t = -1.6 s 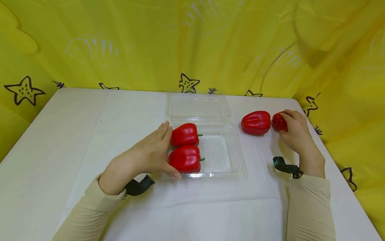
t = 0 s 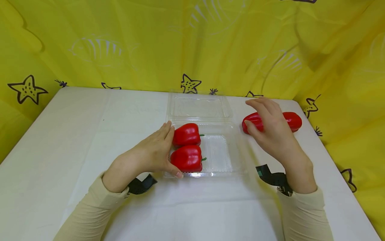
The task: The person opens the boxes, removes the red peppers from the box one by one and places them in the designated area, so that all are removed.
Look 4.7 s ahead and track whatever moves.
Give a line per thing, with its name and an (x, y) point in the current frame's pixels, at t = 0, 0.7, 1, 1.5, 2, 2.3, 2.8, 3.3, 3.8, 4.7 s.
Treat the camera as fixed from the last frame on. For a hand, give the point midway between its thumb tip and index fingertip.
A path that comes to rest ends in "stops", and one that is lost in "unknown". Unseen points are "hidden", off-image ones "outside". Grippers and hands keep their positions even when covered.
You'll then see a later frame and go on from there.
red bell pepper: (186, 159) (186, 159) (186, 159) (187, 160) (189, 159) (192, 160) (194, 158) (202, 158) (208, 155) (217, 153)
right hand: (250, 114) (220, 130) (202, 144) (189, 159) (190, 158) (192, 159) (191, 160) (196, 156) (201, 155) (213, 151)

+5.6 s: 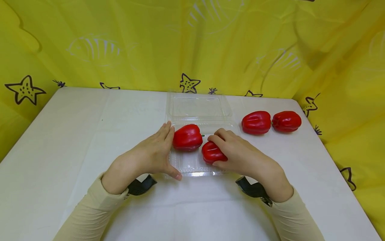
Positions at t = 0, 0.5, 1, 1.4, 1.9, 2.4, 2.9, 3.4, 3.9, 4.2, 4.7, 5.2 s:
red bell pepper: (217, 153) (224, 146) (237, 139) (247, 136) (261, 138) (261, 141) (262, 145) stops
right hand: (214, 152) (221, 147) (236, 138) (246, 136) (261, 136) (259, 140) (258, 144) (260, 147) (260, 146) (261, 145) (253, 134) (229, 132)

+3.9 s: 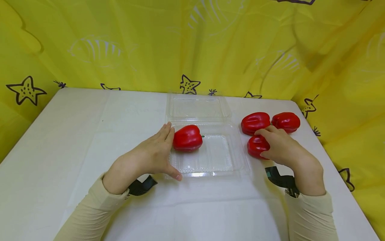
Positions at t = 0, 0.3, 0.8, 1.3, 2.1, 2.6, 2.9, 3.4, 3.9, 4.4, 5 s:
red bell pepper: (188, 138) (188, 138) (188, 138) (188, 138) (188, 138) (190, 139) (192, 142) (194, 145) (199, 142) (204, 140) (212, 134)
right hand: (260, 147) (260, 146) (252, 135) (229, 133) (196, 141) (190, 142) (192, 145) (192, 146) (197, 145) (202, 141) (210, 135)

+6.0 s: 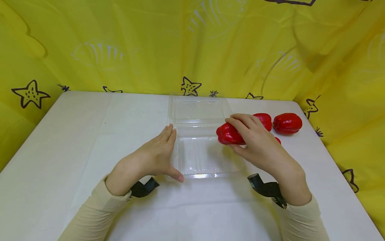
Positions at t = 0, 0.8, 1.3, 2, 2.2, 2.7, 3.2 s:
red bell pepper: (232, 134) (252, 130) (268, 130) (290, 131) (295, 133) (296, 138) (295, 142)
right hand: (232, 134) (252, 131) (268, 131) (291, 133) (295, 134) (294, 138) (293, 142)

